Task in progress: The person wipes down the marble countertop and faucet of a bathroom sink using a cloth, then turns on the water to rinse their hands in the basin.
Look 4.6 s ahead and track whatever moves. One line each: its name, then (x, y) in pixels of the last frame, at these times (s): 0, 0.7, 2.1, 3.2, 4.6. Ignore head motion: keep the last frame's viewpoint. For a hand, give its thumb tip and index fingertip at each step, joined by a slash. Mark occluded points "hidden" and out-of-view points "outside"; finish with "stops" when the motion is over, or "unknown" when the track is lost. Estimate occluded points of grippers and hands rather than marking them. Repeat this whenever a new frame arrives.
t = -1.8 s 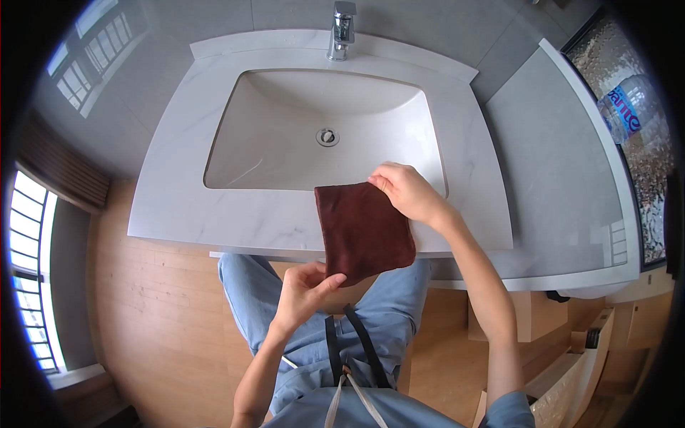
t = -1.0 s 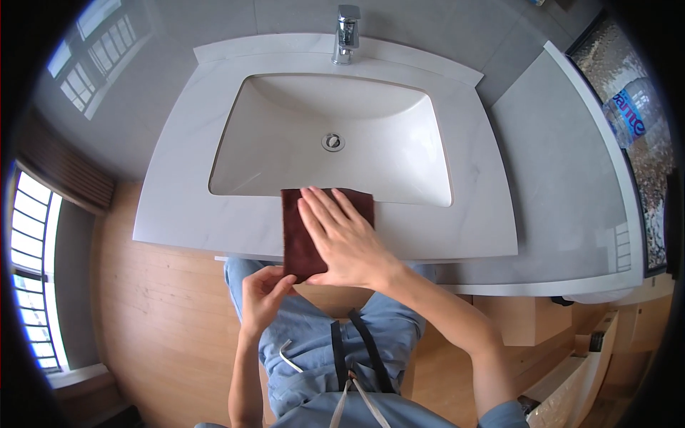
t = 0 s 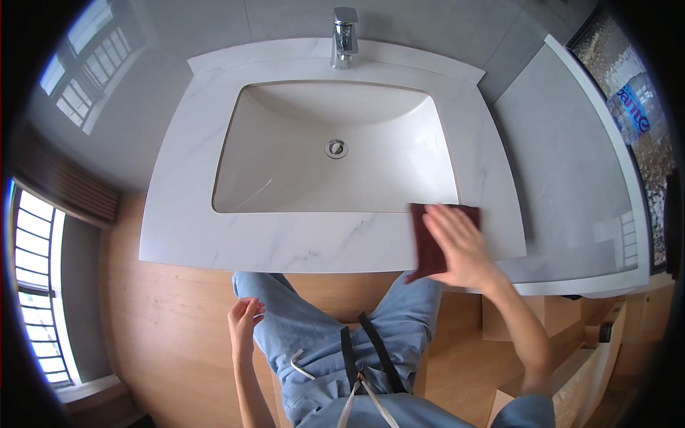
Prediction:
dark brown cloth: (441, 240) (506, 238) (464, 106) (361, 243) (187, 236)
left hand: (254, 299)/(258, 301) (266, 296)/(272, 299) (252, 271)/(247, 248) (250, 263)/(254, 245) (189, 241)/(181, 208)
right hand: (430, 274)/(428, 215) (501, 258)/(516, 212) (447, 89)/(477, 92) (323, 260)/(347, 206) (480, 223)/(489, 203)

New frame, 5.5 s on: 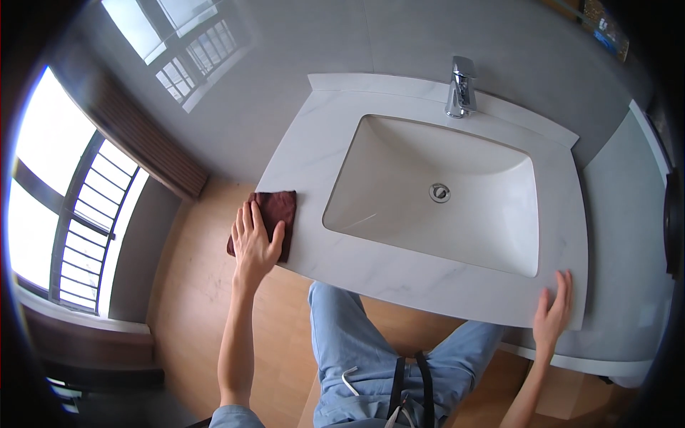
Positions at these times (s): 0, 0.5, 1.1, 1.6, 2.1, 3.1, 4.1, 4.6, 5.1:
dark brown cloth: (265, 225) (283, 237) (257, 236) (291, 226) (316, 169) (337, 121) (415, 126) (494, 144) (464, 129)
left hand: (280, 224)/(251, 202) (303, 241)/(274, 211) (265, 241)/(234, 227) (320, 226)/(285, 202) (345, 168)/(314, 147) (359, 124)/(342, 103) (435, 131)/(428, 117) (504, 148)/(502, 133) (472, 140)/(471, 126)

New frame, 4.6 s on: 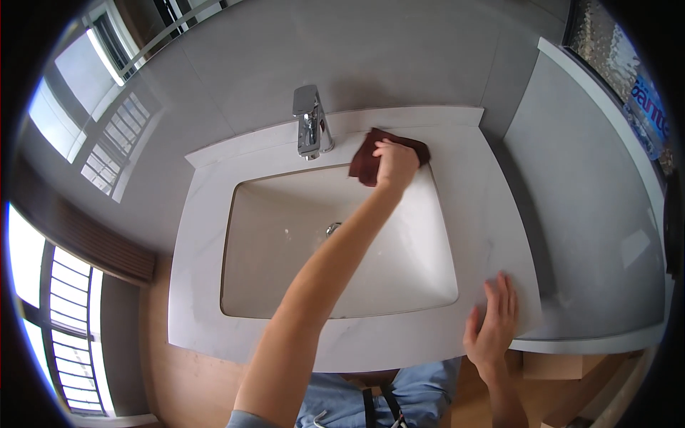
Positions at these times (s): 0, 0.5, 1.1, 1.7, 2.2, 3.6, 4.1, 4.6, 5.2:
dark brown cloth: (385, 156) (349, 153) (244, 179) (173, 237) (114, 259) (199, 95) (262, 100) (192, 151) (255, 106)
left hand: (398, 156)/(391, 141) (361, 161)/(355, 146) (250, 177)/(242, 174) (159, 227)/(166, 236) (105, 259)/(107, 236) (204, 103)/(207, 95) (272, 107)/(268, 81) (191, 147)/(189, 149) (271, 121)/(271, 94)

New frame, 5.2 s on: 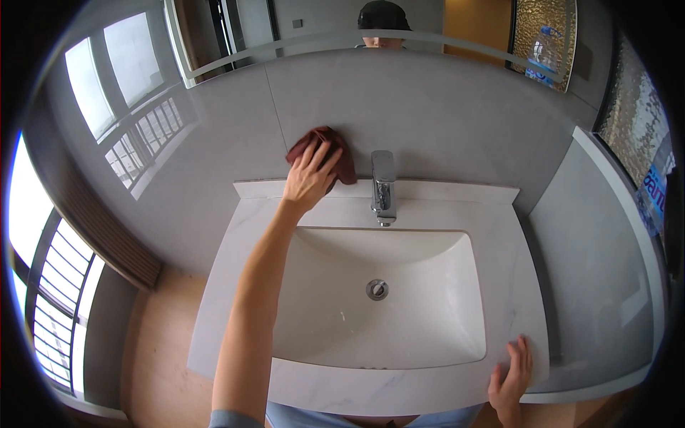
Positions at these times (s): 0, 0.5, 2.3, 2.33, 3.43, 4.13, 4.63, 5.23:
dark brown cloth: (322, 155) (332, 189) (339, 191) (341, 190) (257, 193) (237, 225) (253, 372) (465, 370)
left hand: (334, 173)/(341, 148) (335, 207)/(347, 188) (357, 202)/(354, 193) (360, 203)/(358, 195) (263, 198)/(259, 196) (240, 225)/(242, 223) (260, 392)/(266, 385) (496, 384)/(490, 360)

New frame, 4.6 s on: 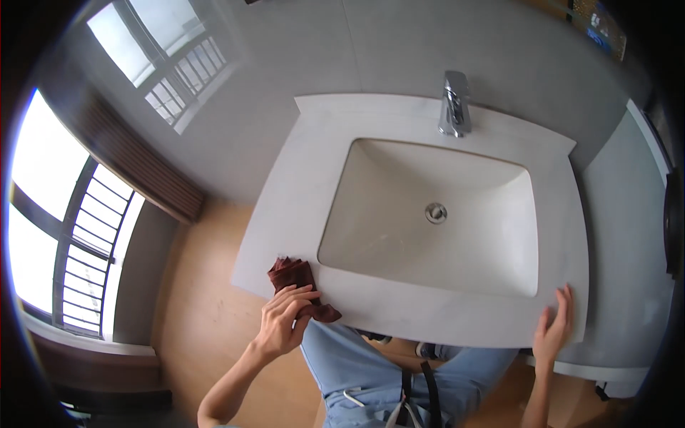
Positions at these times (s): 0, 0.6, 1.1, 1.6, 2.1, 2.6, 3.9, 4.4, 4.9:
dark brown cloth: (299, 287) (511, 309) (485, 306) (390, 309) (369, 298) (459, 309) (283, 275) (538, 322) (535, 318)
left hand: (303, 310)/(310, 303) (536, 332)/(536, 303) (472, 292)/(471, 267) (358, 312)/(353, 300) (350, 331)/(333, 320) (359, 375)/(346, 368) (317, 399)/(318, 400) outside outside
right hand: (549, 311)/(558, 291) (541, 342)/(548, 326) (491, 323)/(506, 300) (411, 328)/(420, 293) (364, 323)/(356, 280) (453, 332)/(468, 285) (285, 287)/(275, 256) (532, 336)/(551, 297) (531, 320)/(548, 292)

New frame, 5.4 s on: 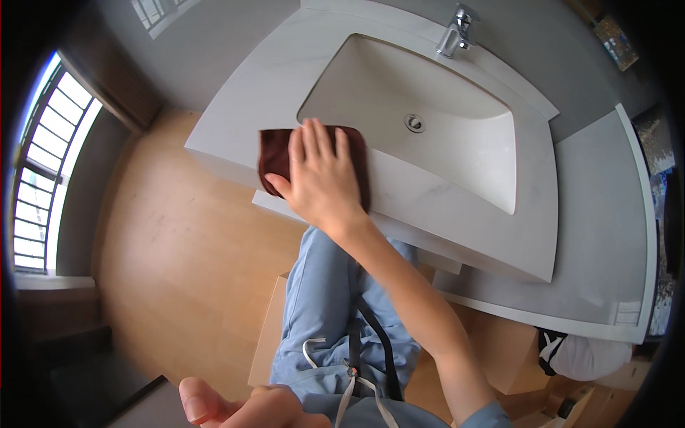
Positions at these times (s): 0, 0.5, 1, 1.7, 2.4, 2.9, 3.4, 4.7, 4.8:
dark brown cloth: (312, 167) (260, 147) (349, 179) (521, 244) (521, 243) (521, 242) (521, 242) hidden hidden
left hand: (181, 402)/outside (193, 427)/outside outside outside outside outside (262, 406)/outside (393, 349)/(397, 344) (396, 346)/(397, 342)
right hand: (272, 175)/(301, 129) (230, 164)/(248, 117) (331, 196)/(344, 148) (531, 239)/(534, 219) stops

